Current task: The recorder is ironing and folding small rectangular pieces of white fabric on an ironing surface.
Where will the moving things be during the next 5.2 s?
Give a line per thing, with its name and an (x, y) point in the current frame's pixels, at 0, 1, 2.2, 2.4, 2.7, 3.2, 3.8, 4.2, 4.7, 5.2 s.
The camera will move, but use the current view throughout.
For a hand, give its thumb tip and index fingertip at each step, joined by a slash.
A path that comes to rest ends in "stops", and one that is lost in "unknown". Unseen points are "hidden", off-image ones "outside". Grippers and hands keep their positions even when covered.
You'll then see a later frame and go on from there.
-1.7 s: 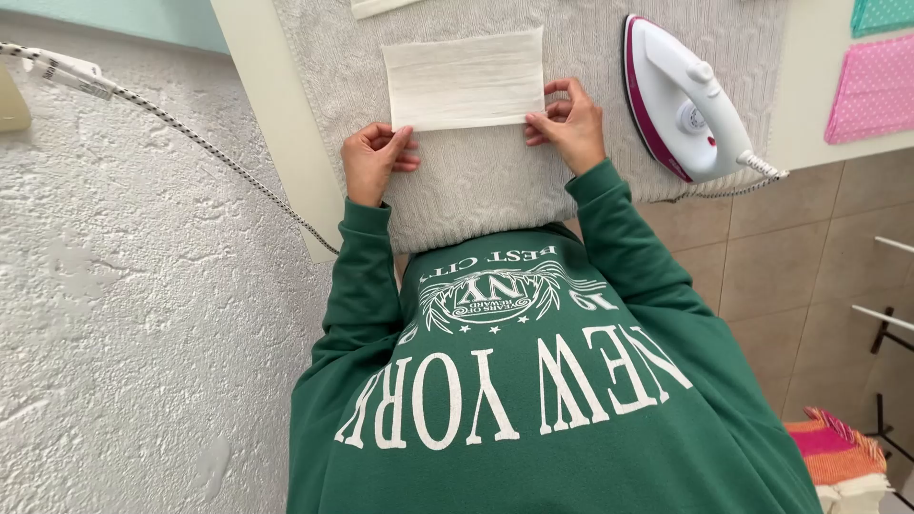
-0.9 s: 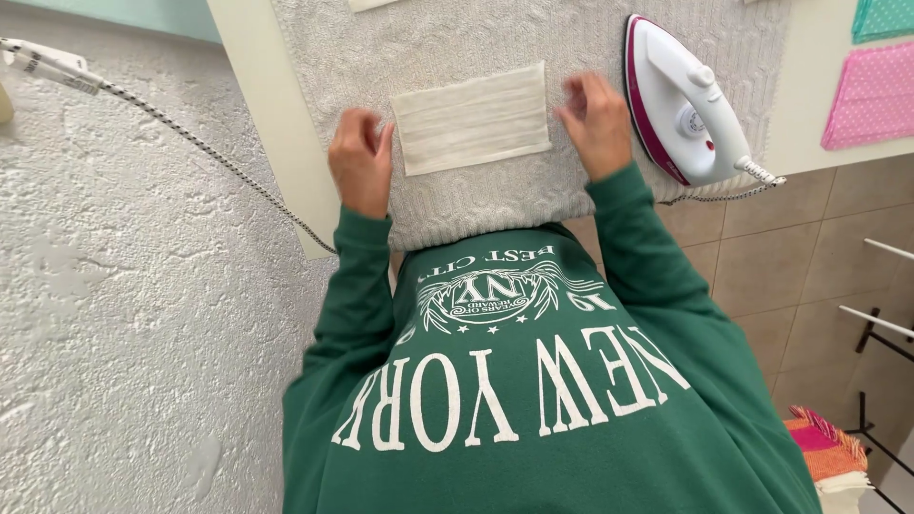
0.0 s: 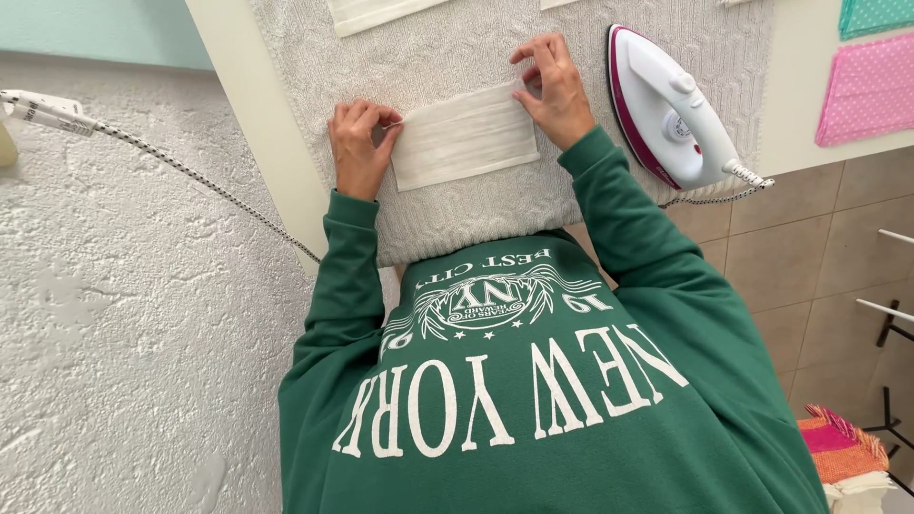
left hand: (402, 129)/(398, 121) (399, 126)/(400, 119) (524, 146)/(510, 91) (524, 144)/(508, 92) (527, 146)/(508, 94) (531, 149)/(510, 96) (529, 149)/(510, 100) (527, 148)/(510, 100) (526, 147)/(511, 100) (521, 142)/(510, 96)
right hand: (518, 91)/(515, 60) (525, 84)/(521, 65) (528, 93)/(523, 88) (532, 97)/(525, 89) (540, 110)/(520, 99) (524, 88)/(521, 84) (528, 89)/(526, 89) (527, 94)/(525, 93) (580, 80)/(574, 64) (649, 104)/(670, 99)

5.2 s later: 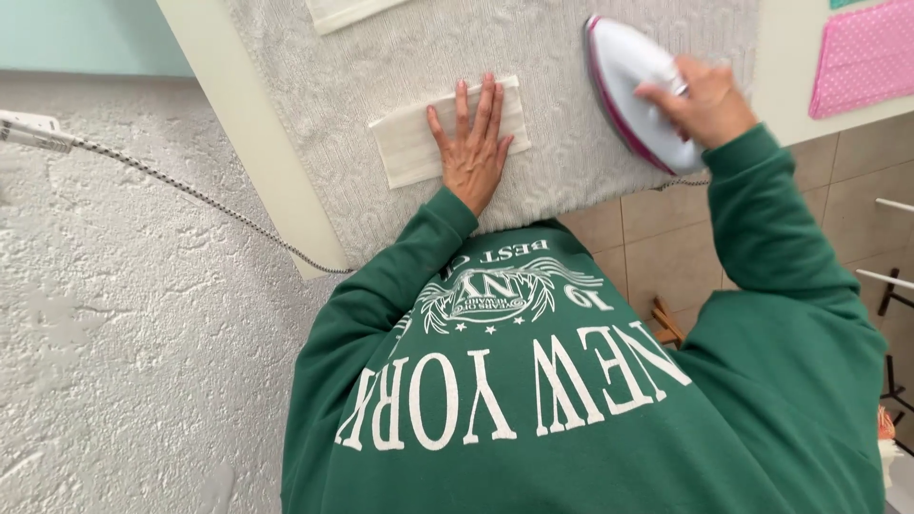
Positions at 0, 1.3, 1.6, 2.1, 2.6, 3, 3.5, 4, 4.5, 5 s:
white fabric rectangle: (450, 131) (461, 125) (461, 124) (461, 126) (463, 126) (464, 127) (461, 131) (464, 131) (474, 136) (474, 136)
white and magenta iron: (650, 97) (583, 69) (568, 67) (555, 63) (543, 60) (533, 63) (515, 69) (493, 76) (482, 79) (469, 89)
left hand: (512, 134)/(498, 86) (455, 105)/(464, 89) (450, 106)/(460, 86) (434, 110)/(443, 88) (422, 114)/(429, 91) (406, 116)/(412, 99) (389, 123)/(395, 107) (386, 124)/(390, 109) (373, 130)/(377, 123) (466, 482)/(479, 459)
right hand: (640, 90)/(662, 84) (560, 94)/(590, 58) (544, 97)/(571, 56) (532, 92)/(555, 50) (522, 91)/(542, 46) (509, 92)/(531, 48) (490, 98)/(519, 56) (471, 106)/(493, 63) (459, 108)/(483, 67) (448, 115)/(471, 73)

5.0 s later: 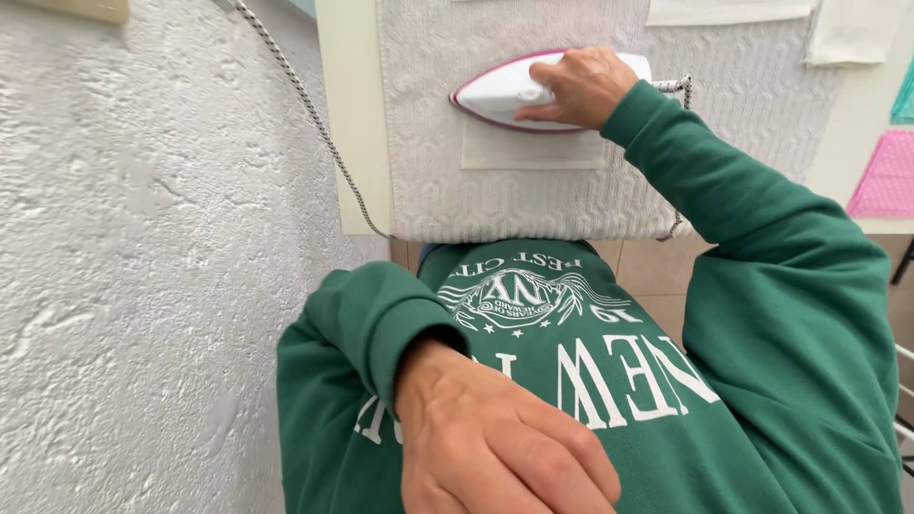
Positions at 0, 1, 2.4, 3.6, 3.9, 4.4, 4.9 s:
white fabric rectangle: (531, 138) (531, 138) (548, 128) stops
white and magenta iron: (548, 91) (550, 92) (658, 98) (616, 92) (581, 93) (541, 87) (538, 85)
left hand: (554, 425)/(570, 404) outside (485, 137)/(478, 90) (478, 92)/(480, 79) (447, 87)/(451, 68) (428, 90)/(424, 58) (428, 89)/(424, 58)
right hand: (519, 111)/(550, 79) (517, 111)/(551, 80) (643, 99)/(687, 77) (598, 104)/(641, 80) (563, 108)/(595, 81) (517, 103)/(547, 72) (513, 100)/(545, 69)

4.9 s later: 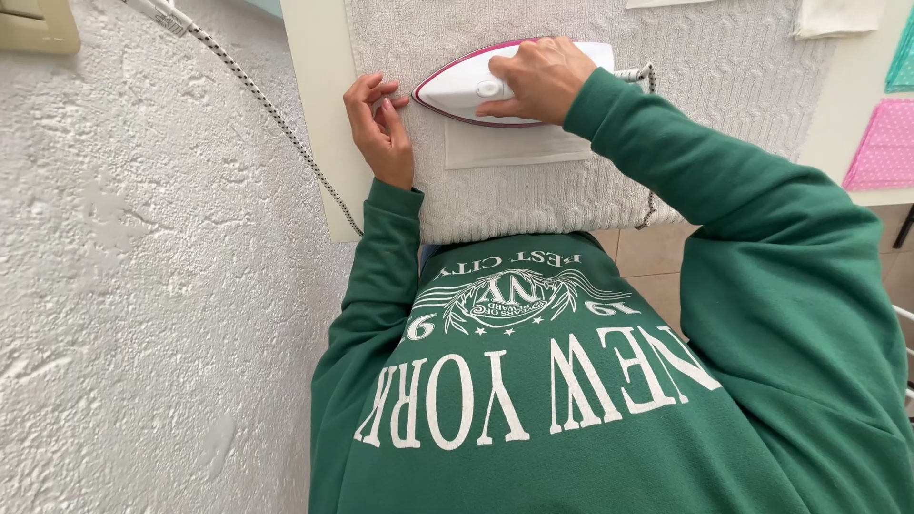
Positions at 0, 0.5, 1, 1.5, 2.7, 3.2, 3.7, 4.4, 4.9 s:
white fabric rectangle: (516, 134) (516, 134) (516, 134) (515, 133) hidden outside outside stops
white and magenta iron: (511, 83) (510, 83) (575, 87) (673, 118) stops
white fabric rectangle: (838, 16) (838, 16) (838, 16) (838, 16) (838, 16) (838, 16) outside outside outside
left hand: (389, 103)/(379, 74) (392, 102)/(389, 77) (443, 100)/(440, 92) (450, 110)/(444, 103) outside outside outside outside outside
right hand: (479, 106)/(510, 72) (480, 105)/(512, 71) (546, 101)/(586, 77) (659, 111)/(700, 94) unknown

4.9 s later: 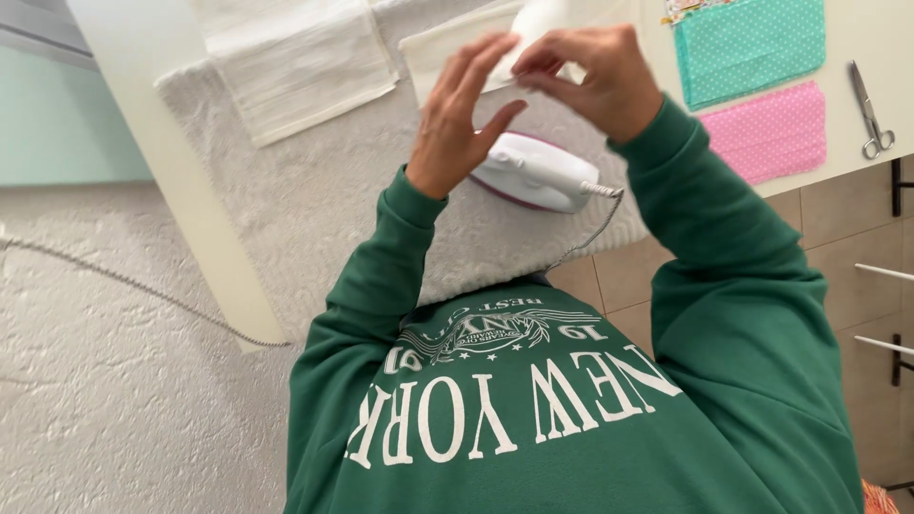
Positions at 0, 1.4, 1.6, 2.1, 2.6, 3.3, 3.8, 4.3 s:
white fabric rectangle: (543, 36) (322, 241) stops
left hand: (522, 101)/(509, 48) (221, 280)/(229, 271) (227, 252)/(203, 231) (219, 253)/(208, 245) (210, 250)/(204, 248) (226, 254)/(209, 230) (339, 239)/(316, 201) (339, 238)/(319, 202)
right hand: (521, 79)/(517, 62) (345, 226)/(332, 225) (332, 212)/(316, 191) (330, 210)/(323, 195) (324, 204)/(313, 194) (320, 204)/(313, 201) (316, 205)/(310, 203) (189, 475)/(140, 467)

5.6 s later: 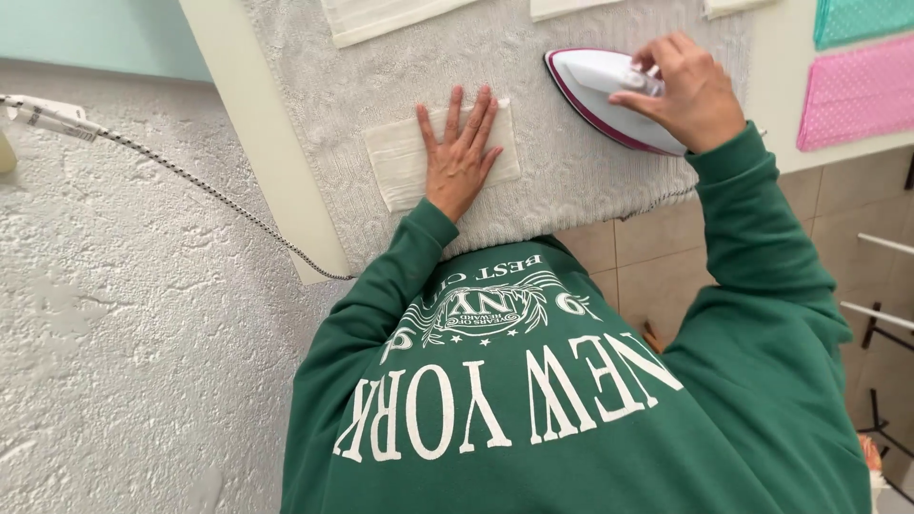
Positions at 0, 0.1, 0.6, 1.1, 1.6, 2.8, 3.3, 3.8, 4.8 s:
white and magenta iron: (634, 100) (634, 102) (594, 109) (590, 101) (576, 89) (529, 82) (509, 82) (486, 90) (446, 95)
left hand: (505, 147)/(494, 101) (506, 146)/(495, 101) (507, 145)/(495, 100) (465, 118)/(470, 106) (459, 121)/(466, 104) (393, 134)/(394, 119) (371, 138)/(369, 127) (367, 140)/(368, 127) (332, 147)/(325, 129)
right hand: (615, 93)/(645, 56) (614, 98)/(642, 68) (564, 121)/(602, 98) (561, 119)/(598, 97) (548, 114)/(576, 82) (503, 110)/(527, 74) (484, 110)/(508, 74) (461, 116)/(488, 81) (421, 123)/(444, 87)

